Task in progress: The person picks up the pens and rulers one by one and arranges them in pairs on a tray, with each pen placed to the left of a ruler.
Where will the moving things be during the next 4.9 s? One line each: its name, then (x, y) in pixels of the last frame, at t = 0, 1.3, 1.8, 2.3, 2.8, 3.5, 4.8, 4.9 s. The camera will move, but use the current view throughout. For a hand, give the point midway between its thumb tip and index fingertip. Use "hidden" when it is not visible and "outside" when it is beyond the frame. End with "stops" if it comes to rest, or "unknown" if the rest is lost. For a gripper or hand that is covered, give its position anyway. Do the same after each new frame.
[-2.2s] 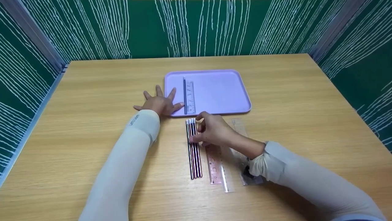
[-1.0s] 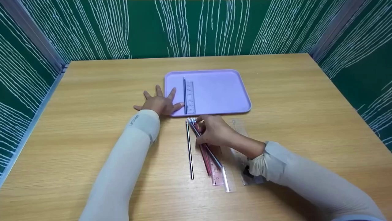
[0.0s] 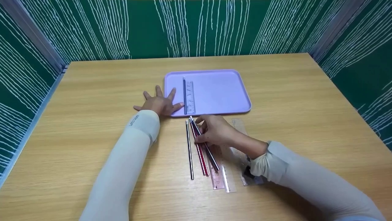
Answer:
dark striped pencil: (205, 144) (206, 130) (206, 123) (208, 115) (210, 115) (209, 108) (203, 91) (204, 90)
right hand: (203, 132) (207, 119) (209, 117) (212, 112) (215, 110) (214, 112) (211, 91) (211, 90)

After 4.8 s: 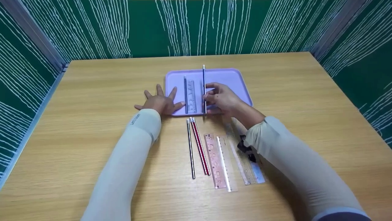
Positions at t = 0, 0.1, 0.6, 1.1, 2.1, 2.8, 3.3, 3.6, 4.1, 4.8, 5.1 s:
dark striped pencil: (205, 90) (205, 89) (203, 89) (198, 91) (196, 95) stops
right hand: (212, 90) (212, 90) (210, 90) (205, 92) (205, 98) (205, 97) (205, 97) (206, 95) (215, 94) (229, 101) (236, 104)

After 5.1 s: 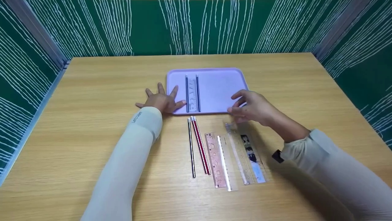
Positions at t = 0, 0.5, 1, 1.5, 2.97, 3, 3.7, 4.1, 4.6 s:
clear ruler with cartoon picture: (249, 149) (249, 149) (249, 149) (251, 150) (252, 150) (253, 150) (250, 154) (250, 157) (251, 157)
right hand: (238, 104) (246, 112) (248, 120) (248, 124) (250, 128) (250, 128) stops

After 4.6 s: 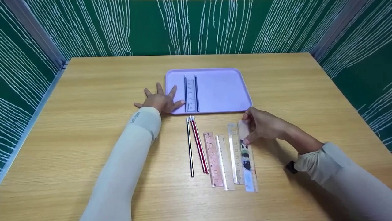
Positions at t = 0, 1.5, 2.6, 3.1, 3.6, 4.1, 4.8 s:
clear ruler with cartoon picture: (246, 155) (239, 138) (230, 126) (225, 120) (218, 109) (211, 102) (208, 93)
right hand: (251, 130) (247, 126) (241, 121) (234, 112) (229, 104) (222, 95) (219, 87)

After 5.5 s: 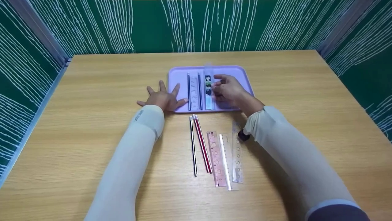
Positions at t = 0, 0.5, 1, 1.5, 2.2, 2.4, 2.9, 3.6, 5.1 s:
right hand: (221, 80) (219, 82) (218, 84) (217, 84) (217, 85) (218, 85) (219, 85) (220, 87) (212, 110)

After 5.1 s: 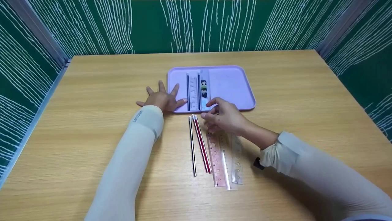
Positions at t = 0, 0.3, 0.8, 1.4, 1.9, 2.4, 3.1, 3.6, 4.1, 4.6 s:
red striped pencil: (203, 144) (203, 144) (203, 144) (201, 144) (201, 141) (201, 136) (207, 127) (209, 122) (212, 115) (217, 104)
right hand: (211, 110) (208, 116) (204, 122) (202, 128) (202, 127) (203, 124) (211, 117) (214, 117) (218, 110) (223, 100)

